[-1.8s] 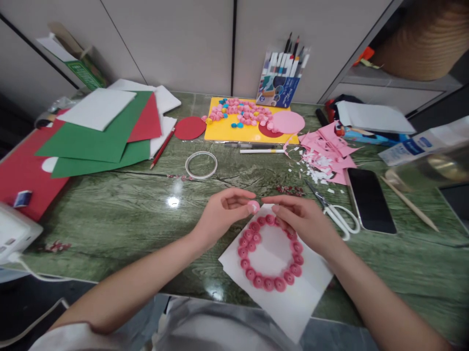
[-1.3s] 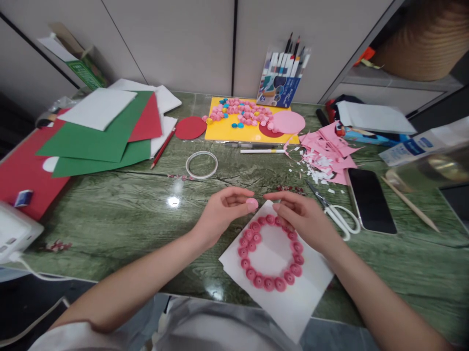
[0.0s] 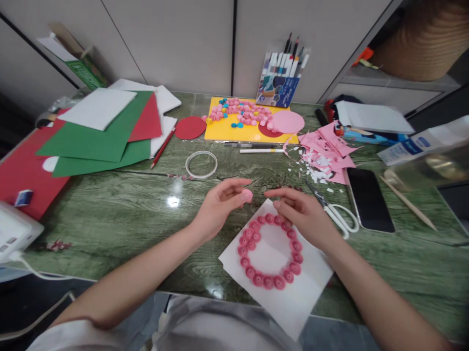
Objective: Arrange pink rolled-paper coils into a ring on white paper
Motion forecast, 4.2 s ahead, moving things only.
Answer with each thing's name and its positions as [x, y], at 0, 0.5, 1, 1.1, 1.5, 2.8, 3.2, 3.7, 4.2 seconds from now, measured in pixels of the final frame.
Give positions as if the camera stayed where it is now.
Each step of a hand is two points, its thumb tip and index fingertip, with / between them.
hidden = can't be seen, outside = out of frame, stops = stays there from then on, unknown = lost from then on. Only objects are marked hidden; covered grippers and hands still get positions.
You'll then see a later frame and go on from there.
pink rolled-paper coil: [247, 196] [248, 213] [260, 211] [259, 209] [257, 210] stops
left hand: [250, 196]/[250, 185] [256, 216]/[245, 204] [262, 211]/[262, 207] [262, 211]/[262, 204] [261, 213]/[259, 199] [261, 214]/[261, 205] [259, 212]/[261, 203] [255, 213]/[260, 206] [254, 215]/[260, 208]
right hand: [274, 203]/[266, 196] [273, 204]/[265, 196] [272, 204]/[263, 197] [272, 204]/[264, 197] [272, 204]/[264, 198] [267, 215]/[262, 212] [265, 216]/[262, 213] [263, 219]/[258, 214] [264, 218]/[260, 217]

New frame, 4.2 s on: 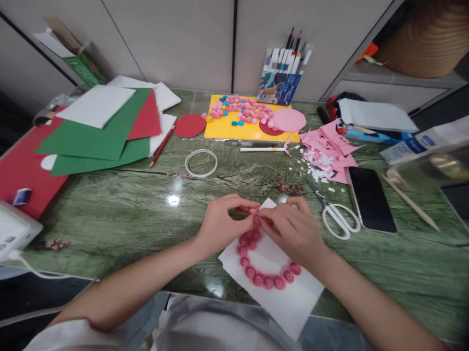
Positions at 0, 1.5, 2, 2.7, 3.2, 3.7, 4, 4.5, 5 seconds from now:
pink rolled-paper coil: [254, 212] [252, 209] [251, 208] [253, 210] [255, 212] [256, 208] [256, 206] [256, 206] [268, 219]
left hand: [254, 215]/[261, 207] [252, 211]/[258, 205] [250, 209]/[257, 203] [252, 212]/[260, 205] [253, 214]/[261, 207] [256, 212]/[261, 204] [258, 211]/[259, 200] [259, 210]/[256, 204] [257, 236]/[275, 234]
right hand: [264, 218]/[260, 217] [264, 218]/[259, 213] [263, 219]/[260, 220] [264, 216]/[262, 216] [264, 216]/[263, 218] [266, 215]/[266, 219] [267, 216]/[266, 220] [332, 170]/[335, 152] [275, 212]/[276, 217]

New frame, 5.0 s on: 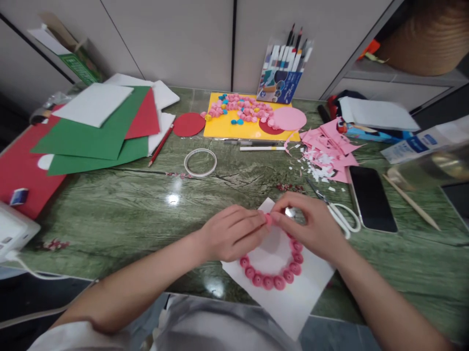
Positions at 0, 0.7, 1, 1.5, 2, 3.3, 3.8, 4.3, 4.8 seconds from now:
pink rolled-paper coil: [268, 219] [275, 220] [269, 229] [267, 229] [266, 229] [269, 226] [267, 228] [265, 228] [264, 227]
left hand: [257, 237]/[275, 235] [262, 236]/[275, 231] [254, 237]/[255, 238] [253, 249]/[251, 249] [253, 249]/[249, 250] [253, 228]/[258, 226] stops
right hand: [275, 213]/[276, 217] [280, 218]/[281, 224] [276, 225]/[282, 232] [272, 228]/[279, 234] [270, 226]/[277, 234] [273, 224]/[277, 229] [272, 225]/[276, 229] stops

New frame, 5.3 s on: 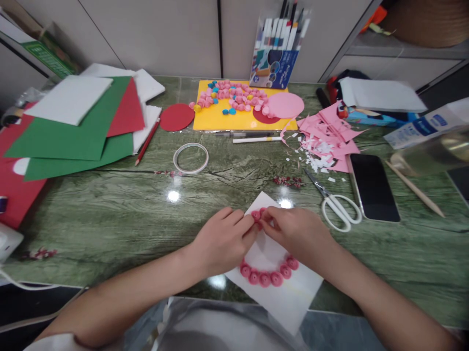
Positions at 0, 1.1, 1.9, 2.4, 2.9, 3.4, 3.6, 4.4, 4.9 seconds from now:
thin white tape roll: [191, 158] [191, 158] [188, 163] [242, 189] [243, 191] [237, 191] [236, 190] [221, 174] [213, 168]
left hand: [250, 233]/[256, 228] [251, 234]/[254, 229] [203, 175]/[203, 171] [246, 208]/[251, 201] [252, 214]/[257, 206] [251, 212]/[256, 203] [250, 215]/[255, 207] [234, 193]/[235, 187] [224, 159]/[228, 153]
right hand: [265, 218]/[270, 223] [279, 204]/[278, 208] [283, 194]/[283, 196] [274, 206]/[263, 188] [267, 207]/[265, 207] [270, 209]/[264, 202] [268, 209]/[265, 207] [281, 187]/[278, 189] [286, 189]/[276, 187]

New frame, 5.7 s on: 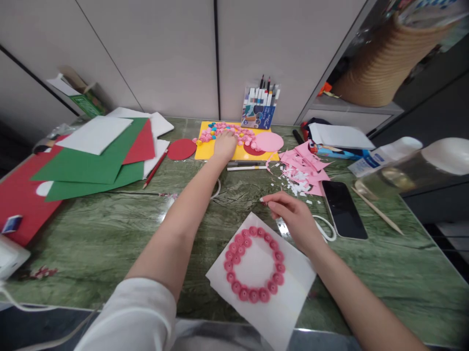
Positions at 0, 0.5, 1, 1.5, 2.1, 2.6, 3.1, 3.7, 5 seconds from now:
pink rolled-paper coil: hidden [239, 215] [239, 221] [243, 220] [249, 219] [241, 227] stops
small piece of white tape: [262, 200] [252, 215] [249, 217] [252, 211] [252, 217] [242, 226] [242, 223] stops
left hand: [238, 140]/[239, 140] [241, 215]/[243, 207] [241, 223]/[244, 213] [231, 167]/[234, 163] [253, 218]/[254, 211] [244, 227]/[246, 221] stops
right hand: [270, 203]/[264, 201] [260, 215]/[254, 215] [256, 219]/[250, 219] [260, 214]/[255, 212] [259, 219]/[264, 195] [254, 230]/[252, 207] [250, 230]/[242, 216] stops

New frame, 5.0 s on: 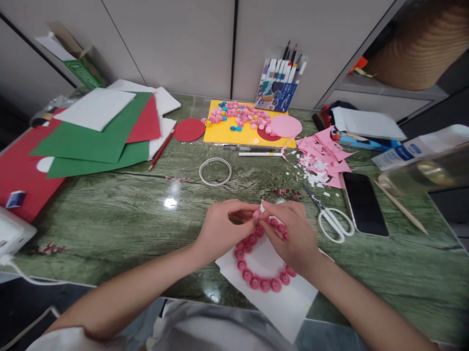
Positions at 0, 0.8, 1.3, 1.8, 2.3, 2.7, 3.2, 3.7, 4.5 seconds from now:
pink rolled-paper coil: [257, 214] [257, 214] [256, 213] [256, 211] [257, 214] [254, 209] [258, 210] [261, 212] [271, 218]
left hand: [260, 218]/[263, 210] [262, 217]/[262, 209] [262, 217]/[261, 209] [260, 215]/[260, 207] [263, 218]/[262, 210] [258, 211]/[258, 203] [260, 214]/[262, 204] [254, 227]/[270, 218] [258, 233]/[278, 223]
right hand: [264, 221]/[260, 204] [265, 221]/[262, 204] [265, 221]/[263, 202] [267, 220]/[255, 207] [266, 218]/[262, 195] [269, 216]/[260, 204] [328, 172]/[354, 144] [280, 210]/[297, 172] [269, 219]/[274, 186]

